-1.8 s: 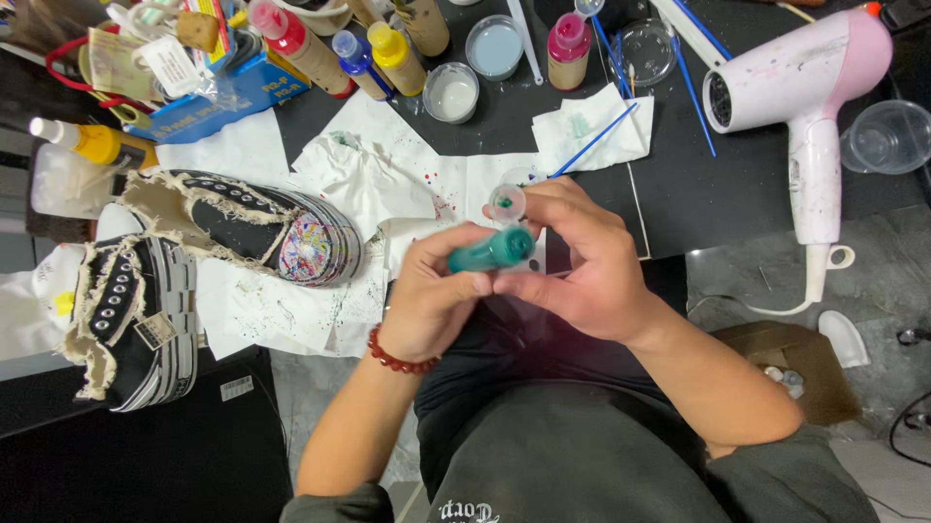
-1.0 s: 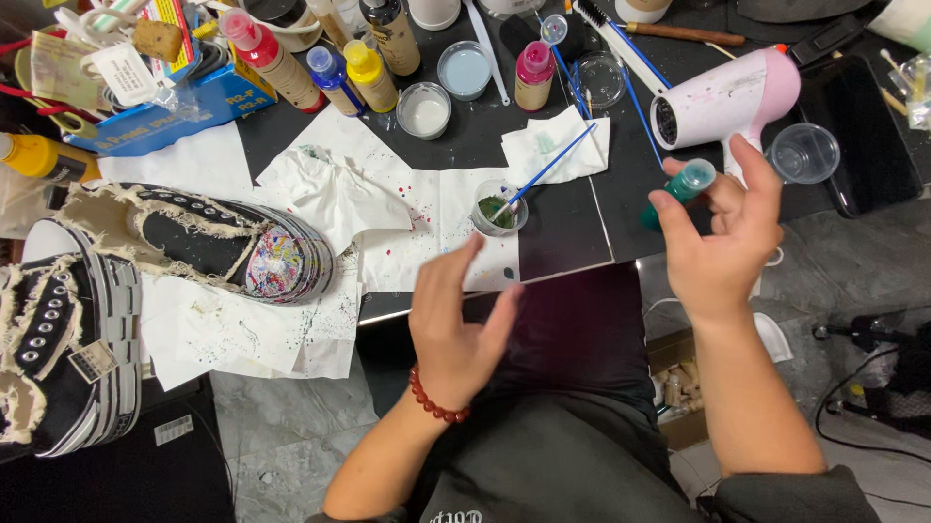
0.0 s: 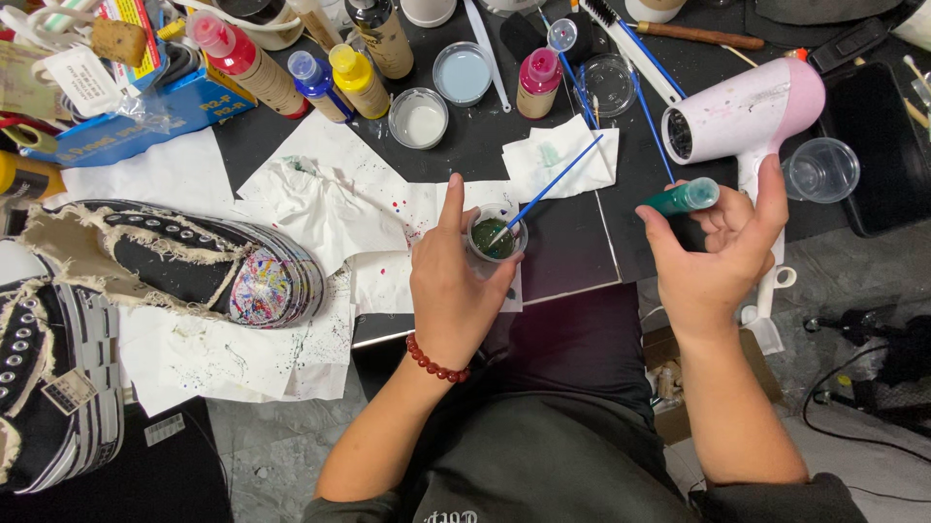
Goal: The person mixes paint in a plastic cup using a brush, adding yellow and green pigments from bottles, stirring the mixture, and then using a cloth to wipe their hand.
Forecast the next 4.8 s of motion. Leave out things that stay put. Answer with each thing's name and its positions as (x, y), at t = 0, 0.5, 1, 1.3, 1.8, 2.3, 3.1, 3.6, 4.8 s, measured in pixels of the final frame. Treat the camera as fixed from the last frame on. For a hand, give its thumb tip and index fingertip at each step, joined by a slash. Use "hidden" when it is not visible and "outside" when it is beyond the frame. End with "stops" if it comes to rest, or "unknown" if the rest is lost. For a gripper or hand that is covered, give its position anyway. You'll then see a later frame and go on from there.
green paint bottle: (679, 199) (647, 190) stops
clear plastic cup of dark green paint: (496, 240) (493, 266) (468, 337) (461, 357) stops
blue-handled paintbrush: (550, 189) (557, 214) (543, 381) (548, 403) (517, 401) (524, 401) (519, 411) (513, 395) (522, 402)
left hand: (514, 256)/(450, 177) (508, 286)/(438, 228) (494, 344)/(405, 325) (490, 357)/(394, 352) (485, 357)/(392, 361) (482, 358)/(391, 359) (485, 367)/(387, 347) (487, 368)/(395, 322) (481, 361)/(439, 336)
right hand: (644, 213)/(763, 172) (563, 238)/(553, 201) (533, 371)/(530, 352) (526, 392)/(527, 368) (506, 382)/(503, 362) (505, 379)/(501, 359) (501, 389)/(496, 370) (499, 369)/(498, 353) (506, 376)/(503, 363)

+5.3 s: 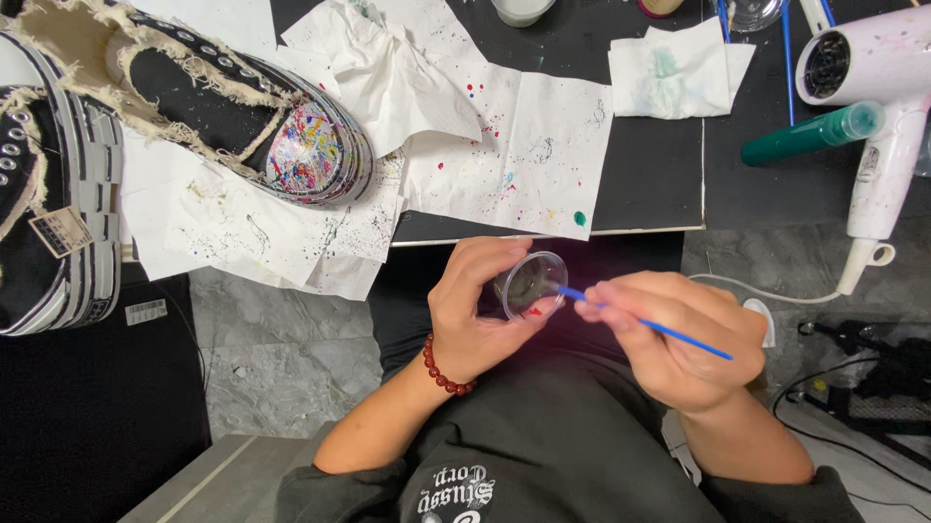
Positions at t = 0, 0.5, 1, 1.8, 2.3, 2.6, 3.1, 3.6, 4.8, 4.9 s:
clear plastic cup of dark green paint: (532, 286) (532, 295) (532, 298) (527, 296) (531, 293) (529, 293) (524, 296) (522, 303) (506, 297) (510, 296)
blue-handled paintbrush: (637, 320) (650, 347) (634, 346) (636, 354) (634, 366) (631, 330) (642, 358) (638, 361) (613, 324) (609, 344)
left hand: (553, 296)/(520, 253) (560, 311)/(522, 257) (560, 316)/(524, 260) (556, 313)/(513, 259) (552, 300)/(522, 249) (551, 300)/(522, 255) (550, 313)/(521, 252) (546, 324)/(529, 253) (543, 304)/(500, 262) (545, 303)/(497, 262)
right hand: (610, 300)/(613, 291) (613, 318)/(612, 302) (604, 322)/(611, 306) (594, 344)/(607, 323) (589, 343)/(599, 327) (599, 316)/(601, 309) (592, 343)/(600, 324) (595, 352)/(605, 329) (589, 313)/(588, 311) (580, 322)/(581, 318)

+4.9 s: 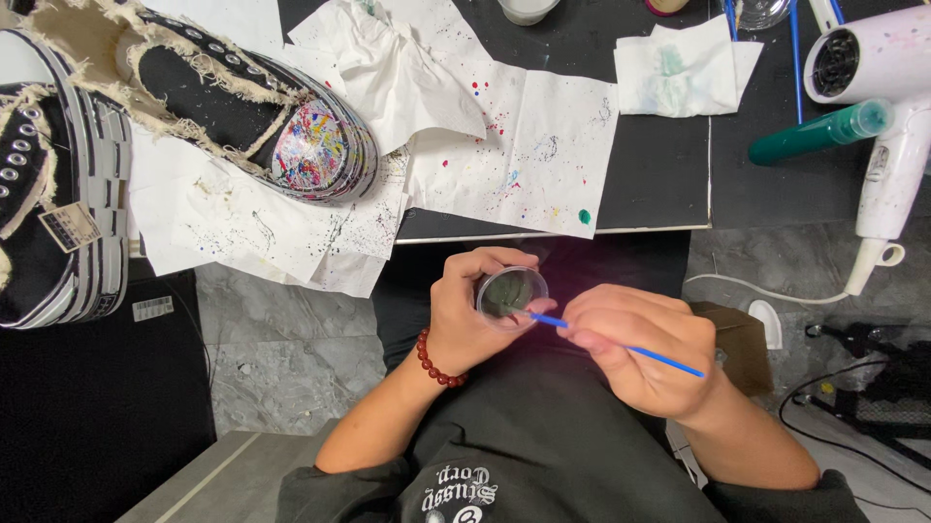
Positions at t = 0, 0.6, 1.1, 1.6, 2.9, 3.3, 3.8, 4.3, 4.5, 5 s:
clear plastic cup of dark green paint: (512, 295) (519, 297) (521, 293) (522, 307) (523, 314) (519, 327) (523, 352) (567, 429) (560, 442) (585, 486)
blue-handled paintbrush: (611, 341) (611, 349) (626, 327) (648, 361) (614, 418) (621, 465) (651, 499) outside outside outside
left hand: (547, 303)/(500, 261) (542, 298)/(515, 257) (541, 312)/(527, 257) (544, 338)/(522, 268) (529, 343)/(538, 277) (543, 358)/(537, 288) (560, 395)/(535, 316) (599, 465)/(587, 385) (597, 492)/(585, 425) (625, 490)/(610, 461)
right hand: (581, 320)/(583, 316) (581, 327)/(585, 321) (598, 324)/(599, 313) (606, 360)/(605, 332) (566, 417)/(581, 371) (574, 470)/(582, 426) (608, 496)/(605, 464) outside outside outside

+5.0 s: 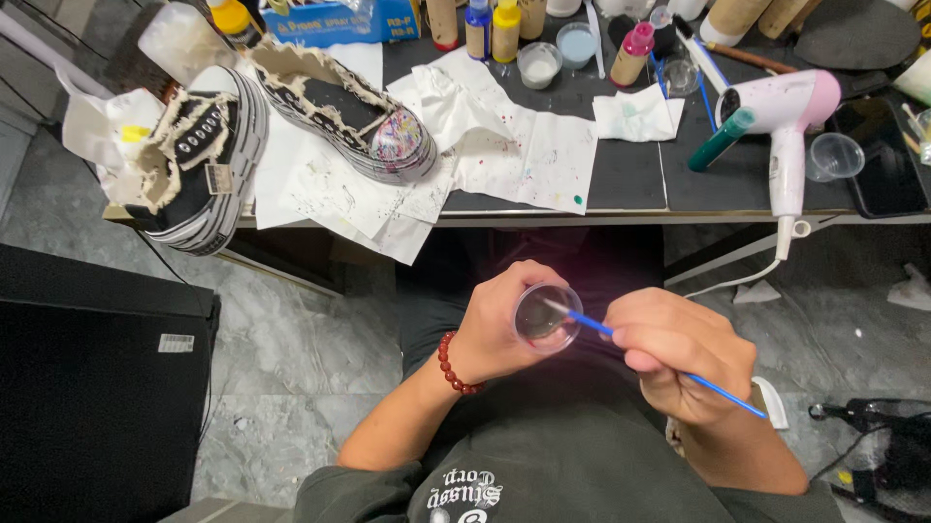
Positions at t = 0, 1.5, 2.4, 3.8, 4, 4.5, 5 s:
clear plastic cup of dark green paint: (547, 317) (511, 325) (502, 328) (509, 304) stops
blue-handled paintbrush: (656, 359) (600, 342) (596, 338) (578, 315) (576, 306) stops
left hand: (574, 324)/(558, 285) (526, 322)/(514, 290) (521, 319)/(501, 288) (527, 302)/(507, 271) (529, 303)/(507, 272) (534, 319)/(514, 276) (532, 322)/(511, 277)
right hand: (615, 364)/(612, 335) (563, 344)/(567, 326) (573, 345)/(572, 329) (553, 307)/(558, 298) (551, 300)/(555, 292) (547, 296)/(554, 286) (546, 297)/(554, 284)

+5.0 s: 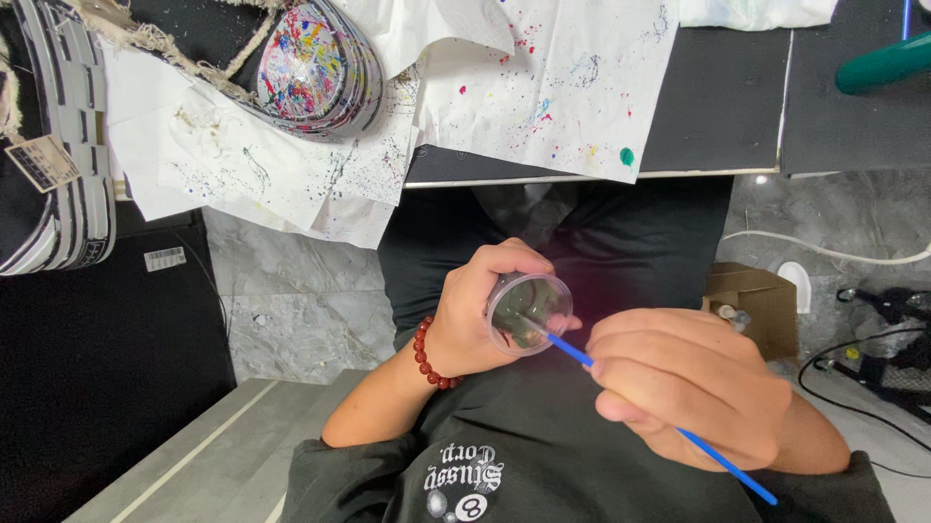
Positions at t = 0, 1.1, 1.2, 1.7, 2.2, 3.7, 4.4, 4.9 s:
blue-handled paintbrush: (650, 410) (704, 413) (727, 370) (676, 402) (653, 413) (691, 394) (656, 368) (658, 390)
left hand: (565, 328)/(538, 266) (566, 327)/(523, 263) (566, 327)/(522, 266) (572, 337)/(532, 266) (570, 350)/(541, 276) (556, 301)/(545, 243) (559, 296)/(532, 240) (558, 298)/(524, 249)
right hand: (597, 389)/(613, 356) (650, 410)/(649, 361) (695, 380)/(670, 333) (653, 406)/(636, 353) (612, 422)/(619, 364) (611, 385)/(624, 335) (607, 348)/(619, 317) (599, 360)/(608, 332)

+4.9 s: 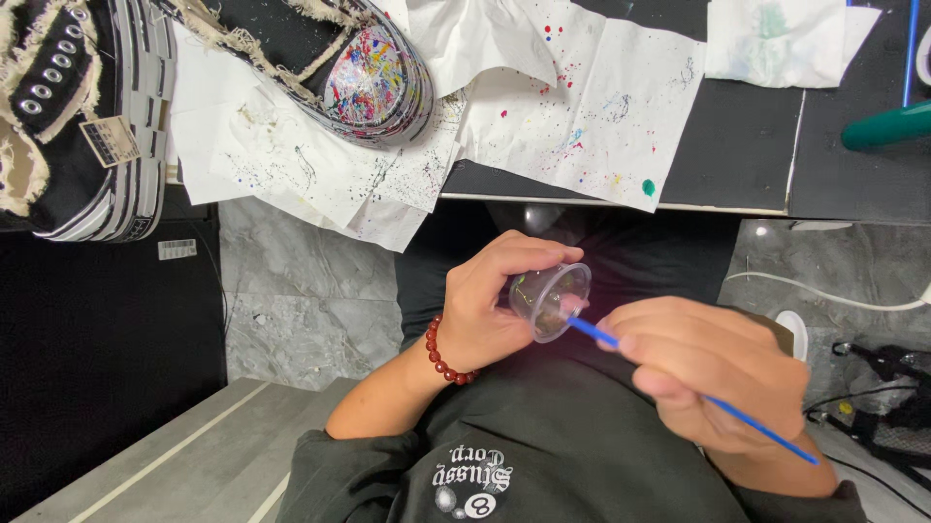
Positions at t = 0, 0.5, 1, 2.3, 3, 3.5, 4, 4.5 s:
clear plastic cup of dark green paint: (551, 301) (551, 295) (551, 296) (576, 299) (582, 295) (587, 283) (565, 278) (556, 279)
blue-handled paintbrush: (687, 386) (697, 360) (688, 395) (724, 388) (766, 367) (782, 285) (786, 342) (775, 345)
left hand: (582, 304)/(557, 252) (582, 301)/(554, 247) (582, 304)/(555, 246) (601, 325)/(585, 237) (603, 308)/(576, 252) (611, 320)/(571, 245) (593, 305)/(546, 244) (585, 303)/(534, 246)
right hand: (632, 355)/(638, 333) (638, 350)/(644, 327) (631, 364)/(638, 335) (683, 371)/(686, 334) (717, 346)/(708, 308) (786, 271)/(734, 283) (778, 337)/(739, 301) (800, 375)/(751, 310)

